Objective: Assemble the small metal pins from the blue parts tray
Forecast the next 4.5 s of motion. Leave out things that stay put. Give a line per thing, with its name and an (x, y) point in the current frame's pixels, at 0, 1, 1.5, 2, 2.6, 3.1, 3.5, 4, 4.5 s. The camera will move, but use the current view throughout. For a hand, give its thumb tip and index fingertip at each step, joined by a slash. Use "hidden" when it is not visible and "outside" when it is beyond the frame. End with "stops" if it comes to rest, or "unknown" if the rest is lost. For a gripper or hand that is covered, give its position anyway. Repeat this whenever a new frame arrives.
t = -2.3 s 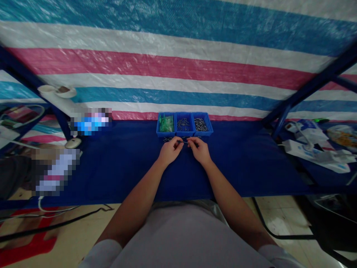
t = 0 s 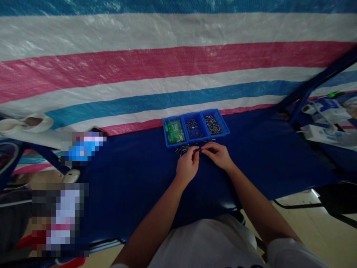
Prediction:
left hand: (198, 152)/(199, 147) (196, 152)/(197, 157) (198, 152)/(198, 155) (199, 153)/(198, 153) (195, 152)/(195, 149) (196, 153)/(197, 152) stops

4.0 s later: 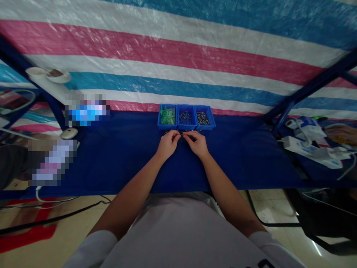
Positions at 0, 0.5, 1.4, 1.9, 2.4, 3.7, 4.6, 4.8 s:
small metal pin: (182, 135) (182, 135) (182, 135) (200, 125) hidden hidden hidden hidden
right hand: (184, 136)/(182, 134) (183, 136)/(181, 134) (183, 136)/(181, 133) (201, 126)/(200, 124) (203, 127)/(202, 124) (183, 139)/(182, 139) (185, 135)/(184, 134) (184, 135)/(185, 135)

